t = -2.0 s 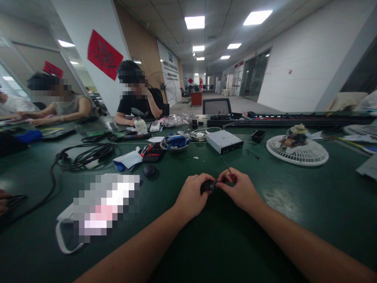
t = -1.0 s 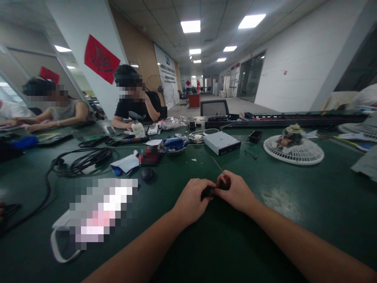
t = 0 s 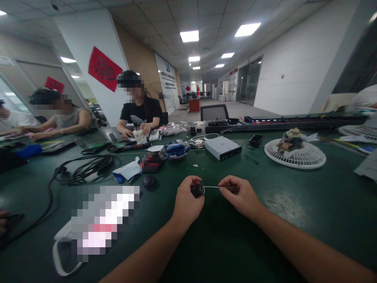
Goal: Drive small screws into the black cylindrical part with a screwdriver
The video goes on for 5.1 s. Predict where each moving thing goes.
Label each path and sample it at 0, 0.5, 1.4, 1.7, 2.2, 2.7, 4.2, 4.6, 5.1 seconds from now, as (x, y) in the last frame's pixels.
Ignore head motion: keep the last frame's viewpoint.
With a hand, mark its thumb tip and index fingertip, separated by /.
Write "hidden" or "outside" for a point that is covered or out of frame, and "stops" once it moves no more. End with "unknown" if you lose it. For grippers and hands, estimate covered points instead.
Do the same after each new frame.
black cylindrical part: (196, 190) (199, 192) (202, 192) (199, 191) (205, 193) (208, 196) (201, 191) stops
small screwdriver: (223, 187) (225, 187) (227, 187) (226, 179) (221, 185) (222, 179) (227, 185) (227, 186) (229, 190)
small round metal cap: (201, 189) (205, 190) (217, 193) (217, 193) (216, 192) (215, 195) (206, 189) stops
left hand: (200, 194)/(201, 181) (201, 195)/(204, 184) (204, 196)/(207, 187) (203, 194)/(204, 184) (205, 198)/(210, 186) (212, 203)/(215, 192) (205, 195)/(206, 182) (207, 195)/(208, 184) (207, 192)/(209, 183)
right hand: (221, 188)/(219, 187) (223, 189)/(222, 189) (224, 186)/(224, 187) (226, 175)/(222, 176) (218, 195)/(215, 193) (218, 194)/(218, 190) (224, 177)/(222, 186) (224, 180)/(222, 189) unknown

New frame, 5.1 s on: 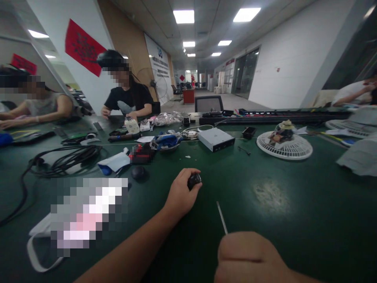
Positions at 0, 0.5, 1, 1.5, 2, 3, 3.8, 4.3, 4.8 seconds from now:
black cylindrical part: (193, 181) (193, 181) (191, 181) (191, 182) (193, 182) (187, 174) (198, 188) (200, 191) (198, 185)
small screwdriver: (221, 181) (224, 187) (220, 175) (218, 180) (218, 180) (211, 183) (219, 176) stops
small round metal cap: (198, 178) (197, 179) (196, 179) (198, 181) (204, 185) hidden (207, 186) (207, 191) (204, 184)
left hand: (199, 184)/(200, 174) (197, 185)/(198, 171) (197, 185)/(198, 172) (198, 187)/(200, 175) (199, 188)/(201, 176) (193, 175)/(190, 168) (209, 196)/(207, 185) (208, 199)/(209, 187) (204, 190)/(205, 180)

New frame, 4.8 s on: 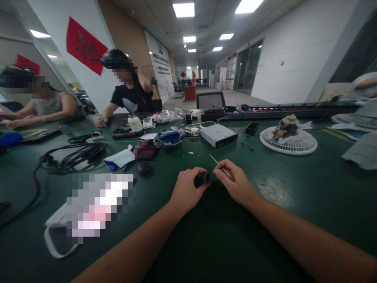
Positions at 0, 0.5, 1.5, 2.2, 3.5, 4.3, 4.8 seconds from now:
small screwdriver: (223, 168) (221, 174) (222, 178) (222, 177) (222, 175) (227, 163) (222, 168)
small round metal cap: (207, 178) (201, 174) (201, 176) (201, 176) (203, 177) (218, 176) (217, 175)
left hand: (207, 184)/(208, 175) (202, 180)/(200, 171) (203, 181)/(201, 173) stops
right hand: (215, 172)/(216, 172) (221, 172)/(219, 176) (220, 174)/(219, 179) (221, 173)/(218, 177) (221, 171)/(218, 176) (231, 158)/(226, 164) (217, 176)/(216, 174)

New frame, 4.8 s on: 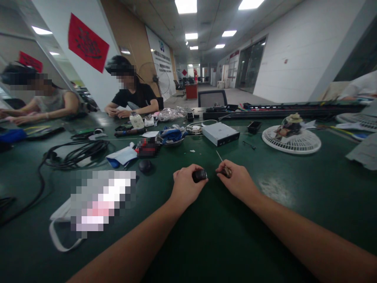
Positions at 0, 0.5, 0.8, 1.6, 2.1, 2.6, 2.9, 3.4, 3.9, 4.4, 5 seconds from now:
black cylindrical part: (199, 175) (203, 180) (203, 179) (205, 181) (203, 178) (196, 173) stops
small round metal cap: (219, 173) (211, 180) (210, 178) (213, 179) (210, 176) (202, 171) (203, 171) (203, 170) (204, 171) stops
left hand: (205, 180)/(203, 172) (212, 187)/(211, 177) (213, 185)/(211, 175) (215, 188)/(214, 175) (209, 183)/(210, 173) (204, 176)/(203, 167) (205, 177)/(204, 168) stops
right hand: (219, 175)/(218, 173) (216, 178)/(218, 176) (214, 176)/(217, 173) (214, 178)/(221, 177) (217, 173)/(216, 171) (223, 166)/(216, 170) (222, 170)/(216, 175) (224, 168)/(217, 174) stops

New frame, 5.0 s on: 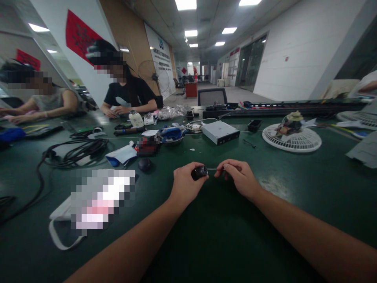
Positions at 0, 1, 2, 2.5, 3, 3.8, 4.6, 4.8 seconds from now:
black cylindrical part: (199, 172) (199, 172) (197, 171) (196, 169) (197, 171) (201, 174) (205, 181) (205, 181)
small round metal cap: (204, 171) (205, 172) (202, 170) (214, 168) (214, 168) (210, 174) (212, 181) (211, 180)
left hand: (206, 178)/(205, 168) (206, 178)/(206, 168) (204, 176)/(204, 167) (203, 173)/(201, 165) (203, 175)/(202, 167) (208, 180)/(208, 171) (212, 187)/(216, 177) (212, 187)/(216, 176)
right hand: (223, 165)/(216, 170) (223, 167)/(216, 172) (224, 166)/(217, 170) (231, 159)/(225, 163) (215, 173)/(216, 169) (216, 176)/(223, 172) (213, 180)/(220, 170) (213, 181)/(218, 171)

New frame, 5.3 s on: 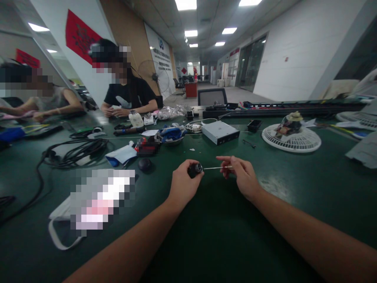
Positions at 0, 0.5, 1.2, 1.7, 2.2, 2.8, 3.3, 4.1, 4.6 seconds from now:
black cylindrical part: (194, 169) (195, 170) (196, 171) (199, 173) (197, 171) (195, 168) (198, 172) (204, 180) (204, 180)
small round metal cap: (199, 167) (199, 169) (201, 170) (204, 172) (213, 180) (218, 178) (215, 176) (211, 180) (211, 180)
left hand: (202, 173)/(200, 165) (202, 175)/(201, 166) (203, 175)/(202, 167) (205, 177)/(205, 168) (204, 176)/(204, 168) (203, 171)/(200, 163) (205, 176)/(204, 167) (211, 187)/(214, 176) (211, 187)/(215, 176)
right hand: (229, 157)/(217, 161) (217, 168)/(216, 173) (218, 168)/(216, 174) (220, 166)/(217, 170) (219, 167)/(216, 173) (224, 160)/(221, 167) (217, 177)/(218, 171) (214, 178)/(223, 171) (212, 180)/(220, 170)

